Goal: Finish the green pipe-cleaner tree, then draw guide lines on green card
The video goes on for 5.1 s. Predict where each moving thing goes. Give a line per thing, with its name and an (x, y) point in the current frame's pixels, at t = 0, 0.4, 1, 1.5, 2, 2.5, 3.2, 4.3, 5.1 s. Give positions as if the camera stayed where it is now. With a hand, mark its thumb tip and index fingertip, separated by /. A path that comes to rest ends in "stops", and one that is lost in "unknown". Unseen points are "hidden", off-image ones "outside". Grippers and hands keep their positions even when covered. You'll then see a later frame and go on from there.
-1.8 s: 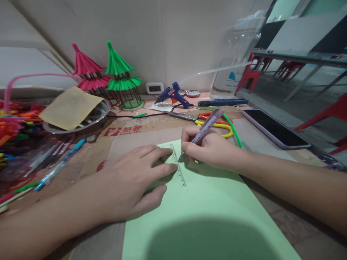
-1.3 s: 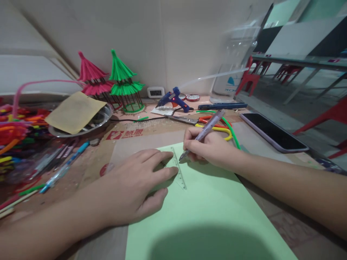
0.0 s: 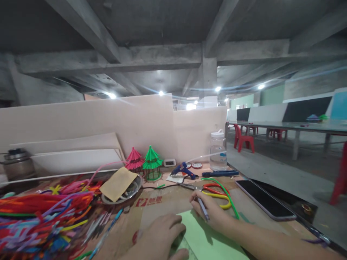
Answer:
purple pen: (202, 207) (204, 207) (205, 206) (202, 206) (208, 212) (207, 215) (213, 217) (223, 227) (224, 229)
clear plastic triangle ruler: (185, 250) (183, 243) (182, 239) (182, 238) (187, 224) (194, 234) (195, 237) (203, 247) (202, 241)
left hand: (184, 259)/(187, 233) (183, 258)/(180, 241) (189, 253)/(187, 241) outside/(180, 241) (184, 227)/(183, 229) (188, 244)/(189, 229) (193, 248)/(193, 234) outside outside
right hand: (190, 203)/(192, 205) (192, 204)/(194, 205) (191, 204)/(193, 205) (190, 206)/(192, 206) (191, 210)/(194, 210) (203, 222)/(200, 217) (202, 219)/(204, 217) (213, 237)/(211, 226) (216, 243)/(212, 235)

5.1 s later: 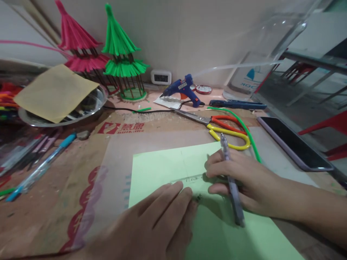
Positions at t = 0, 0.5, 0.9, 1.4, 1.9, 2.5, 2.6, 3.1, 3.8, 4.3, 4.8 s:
purple pen: (231, 179) (235, 180) (234, 183) (232, 181) (232, 182) (232, 182) (232, 182) (231, 182) (231, 183) (232, 183) (237, 184)
clear plastic triangle ruler: (191, 186) (189, 186) (187, 188) (186, 187) stops
left hand: (172, 227)/(199, 211) (173, 228)/(190, 213) (177, 236)/(185, 215) (180, 229)/(185, 208) (176, 229)/(184, 209) (179, 226)/(187, 209) (178, 226)/(187, 211) (175, 223)/(185, 206) (179, 219)/(184, 208) (181, 220)/(184, 206) (182, 221)/(187, 200)
right hand: (211, 190)/(208, 181) (214, 184)/(210, 184) (220, 183)/(208, 188) (218, 180)/(208, 186) (218, 180)/(206, 187) (216, 179)/(208, 186) (215, 179)/(206, 185) (216, 181)/(206, 186) (215, 182)/(206, 185) (216, 182)/(206, 185) (224, 182)/(211, 184)

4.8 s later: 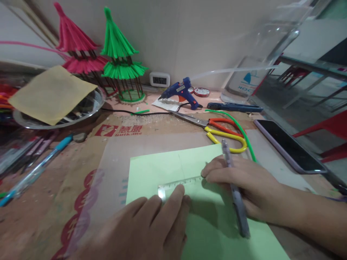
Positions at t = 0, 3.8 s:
purple pen: (234, 188) (203, 150)
left hand: (179, 226)/(184, 203) (189, 253)/(190, 205)
right hand: (221, 185)/(208, 187) (166, 164)/(187, 170)

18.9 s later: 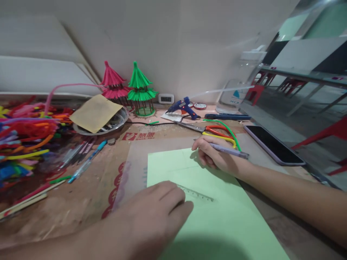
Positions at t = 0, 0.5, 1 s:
clear plastic triangle ruler: (191, 198) (181, 195) (184, 198)
left hand: (177, 216)/(184, 218) (159, 201)/(170, 209) (169, 200)/(176, 202)

